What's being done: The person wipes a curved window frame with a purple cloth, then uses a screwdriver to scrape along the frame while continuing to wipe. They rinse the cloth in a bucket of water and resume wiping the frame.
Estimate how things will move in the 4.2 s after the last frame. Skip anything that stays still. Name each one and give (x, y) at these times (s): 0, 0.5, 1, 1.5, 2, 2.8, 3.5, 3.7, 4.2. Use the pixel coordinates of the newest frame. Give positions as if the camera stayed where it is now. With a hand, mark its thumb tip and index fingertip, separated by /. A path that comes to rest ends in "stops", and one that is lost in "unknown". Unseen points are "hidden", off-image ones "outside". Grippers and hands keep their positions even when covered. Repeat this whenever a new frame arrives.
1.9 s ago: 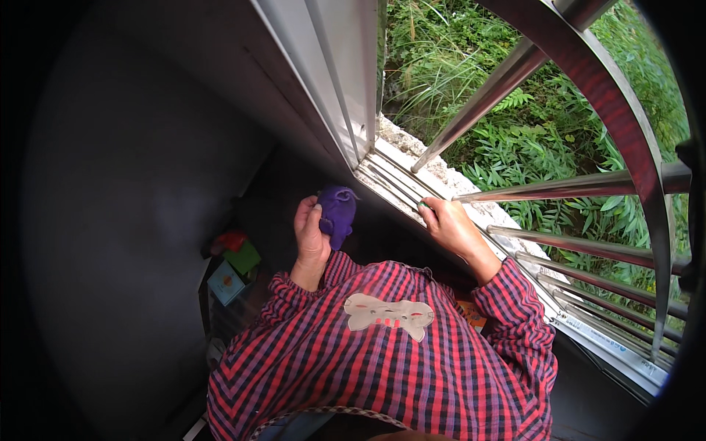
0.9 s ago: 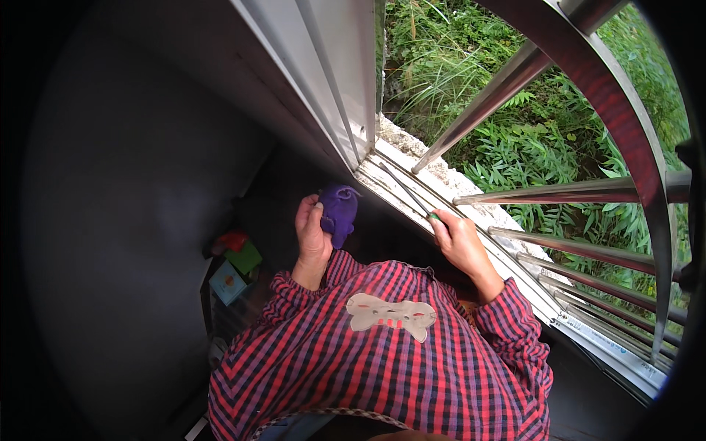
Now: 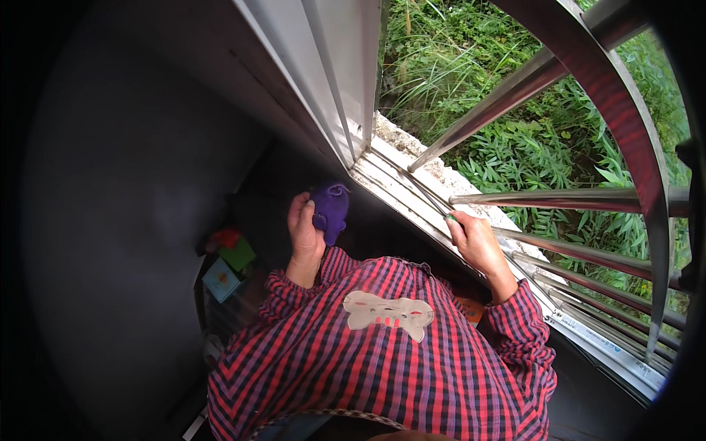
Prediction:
purple cloth: (330, 211) (330, 209) (329, 208) (332, 207) (333, 207) (366, 185) (320, 146) (295, 170) (320, 150)
green-handled screwdriver: (445, 214) (445, 215) (417, 192) (417, 202) (395, 155) (443, 269) (446, 264) (444, 263) (438, 262)
left hand: (311, 202)/(311, 194) (307, 201)/(307, 193) (309, 202)/(308, 193) (311, 198)/(313, 192) (313, 198)/(313, 192) (354, 182)/(355, 171) (320, 165)/(316, 169) (254, 159)/(267, 149) (333, 161)/(326, 155)
right hand: (449, 221)/(450, 220) (449, 222)/(451, 221) (419, 198)/(422, 195) (419, 211)/(419, 205) (399, 160)/(383, 161) (444, 284)/(436, 277) (446, 281)/(439, 276) (445, 279)/(438, 274) (440, 279)/(433, 273)

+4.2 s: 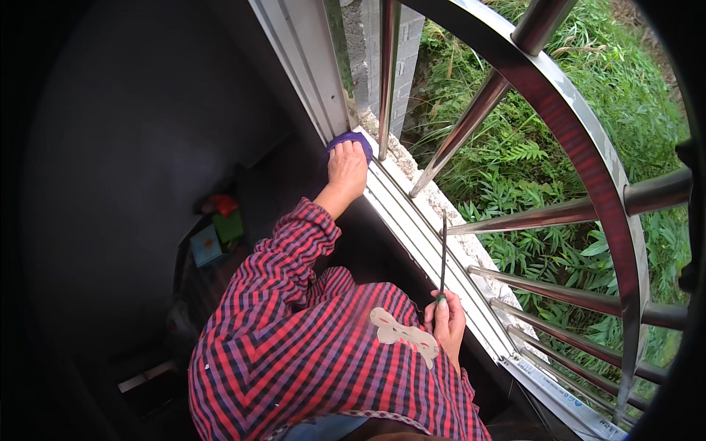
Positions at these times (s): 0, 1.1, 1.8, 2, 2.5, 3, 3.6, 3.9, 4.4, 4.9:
purple cloth: (352, 143) (345, 141) (349, 138) (358, 170) (337, 170) (327, 142) (342, 156) (351, 166) (355, 167) (356, 175)
green-handled screwdriver: (442, 284) (443, 282) (451, 278) (448, 284) (445, 284) (440, 285) (440, 277) (435, 278) (395, 231) (379, 206)
left hand: (362, 157)/(357, 150) (365, 156)/(361, 150) (351, 149)/(349, 147) (377, 184)/(376, 183) (321, 154)/(318, 139) (336, 165)/(336, 152) (363, 185)/(346, 162) (373, 194)/(358, 176) (348, 176)/(359, 165) (340, 188)/(335, 181)
right hand: (440, 301)/(434, 294) (442, 297)/(434, 291) (447, 295)/(440, 289) (446, 299)/(439, 292) (441, 299)/(436, 291) (437, 299)/(431, 292) (439, 294)/(431, 287) (432, 292)/(426, 285) (403, 247)/(402, 236) (382, 216)/(387, 213)

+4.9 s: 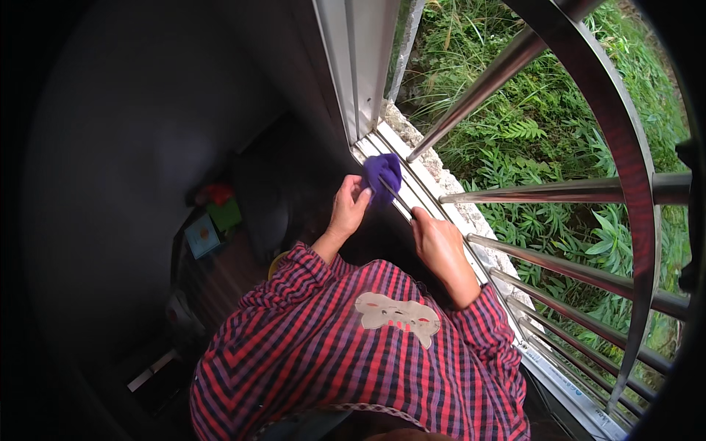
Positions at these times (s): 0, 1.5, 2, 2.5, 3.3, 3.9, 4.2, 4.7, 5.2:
purple cloth: (383, 176) (383, 166) (387, 168) (382, 162) (379, 157) (387, 209) (386, 231) (440, 216) (379, 136)
green-handled screwdriver: (410, 212) (391, 200) (404, 193) (389, 193) (392, 184) (420, 262) (442, 298) (458, 304) (460, 313)
left hand: (368, 189)/(362, 182) (387, 194)/(386, 187) (392, 197)/(388, 187) (381, 190)/(377, 182) (382, 183)/(378, 175) (369, 217)/(375, 208) (332, 190)/(343, 190) (439, 251)/(447, 245) (376, 146)/(378, 137)
right hand: (413, 221)/(417, 217) (390, 209)/(394, 194) (410, 200)/(411, 196) (388, 200)/(392, 198) (401, 189)/(399, 182) (427, 274)/(426, 261) (457, 314)/(447, 306) (461, 319)/(456, 310) (461, 331)/(459, 323)

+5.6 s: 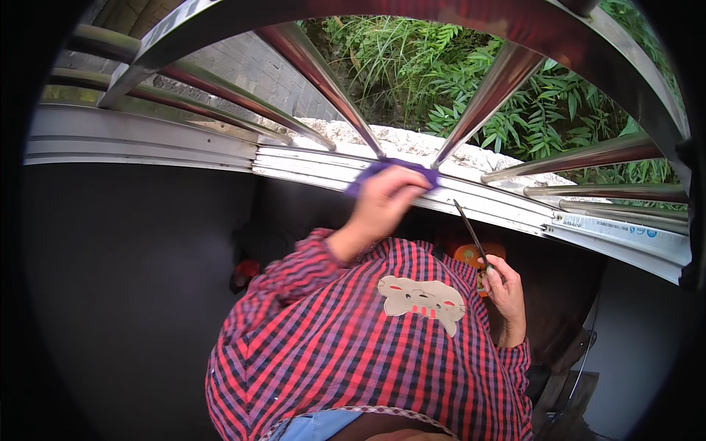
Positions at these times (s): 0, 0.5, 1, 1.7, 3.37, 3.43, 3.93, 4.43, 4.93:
purple cloth: (395, 174) (408, 176) (308, 173) (489, 183) (433, 183) stops
green-handled screwdriver: (482, 252) (486, 262) (483, 265) (477, 292) (504, 219) (504, 219) (484, 185) (501, 199) (501, 192)
left hand: (414, 192)/(420, 184) (397, 189)/(407, 177) (301, 172)/(304, 167) (495, 199)/(512, 190) (490, 223)/(506, 214) (489, 222)/(504, 213) (484, 193)/(489, 183) (508, 219)/(520, 208) (515, 218)/(528, 210)
right hand: (489, 270)/(483, 261) (492, 279)/(488, 270) (485, 281)/(481, 270) (474, 309)/(475, 298) (508, 207)/(494, 211) (508, 206)/(495, 211) (494, 176)/(487, 182) (506, 223)/(496, 234) (503, 215)/(496, 218)

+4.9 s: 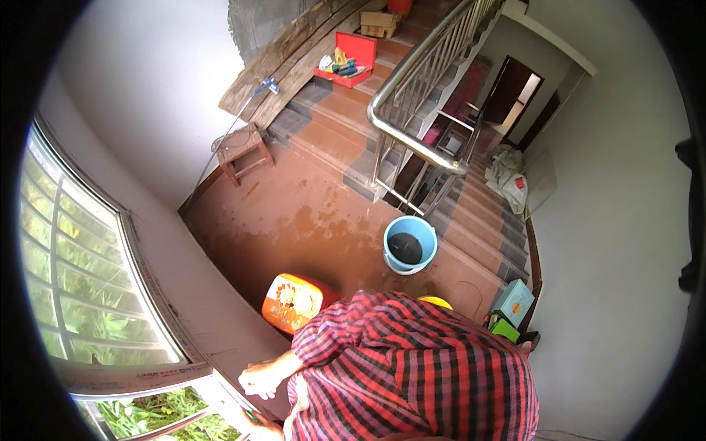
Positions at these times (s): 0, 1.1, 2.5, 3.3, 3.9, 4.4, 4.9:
green-handled screwdriver: (245, 410) (249, 409) (240, 403) (237, 399) (231, 403) (229, 398) (252, 423)
left hand: (243, 385)/(230, 381) (265, 418)/(247, 409) (259, 418)/(242, 405) (254, 411)/(241, 402) (246, 405)/(231, 402) (248, 400)/(230, 399) (269, 427)/(252, 423)
right hand: (251, 394)/(258, 395) (259, 387)/(265, 388) (259, 386)/(266, 387) (260, 382)/(267, 383) (257, 386)/(265, 386) (250, 386)/(258, 387) (253, 392)/(261, 393)

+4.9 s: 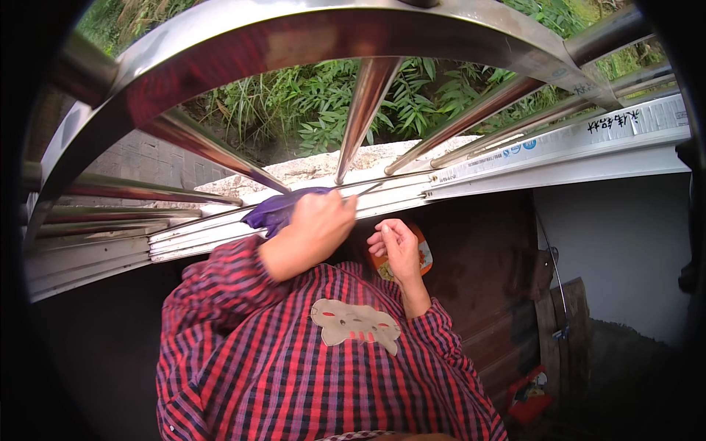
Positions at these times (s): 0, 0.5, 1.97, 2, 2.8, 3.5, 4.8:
purple cloth: (280, 209) (280, 209) (438, 209) (432, 205) (231, 241) (442, 181) (433, 191)
green-handled screwdriver: (354, 196) (293, 247) (277, 253) (277, 253) (253, 253) (283, 254) (298, 250)
left hand: (339, 217)/(354, 196) (279, 272)/(289, 246) (262, 277)/(268, 264) (264, 277)/(269, 264) (245, 282)/(248, 267) (272, 281)/(276, 265) (286, 279)/(291, 262)
right hand: (385, 226)/(376, 228) (353, 222)/(349, 218) (452, 187)/(459, 174) (440, 185)/(452, 165) (246, 222)/(240, 222) (419, 194)/(417, 192) (410, 208)/(409, 206)

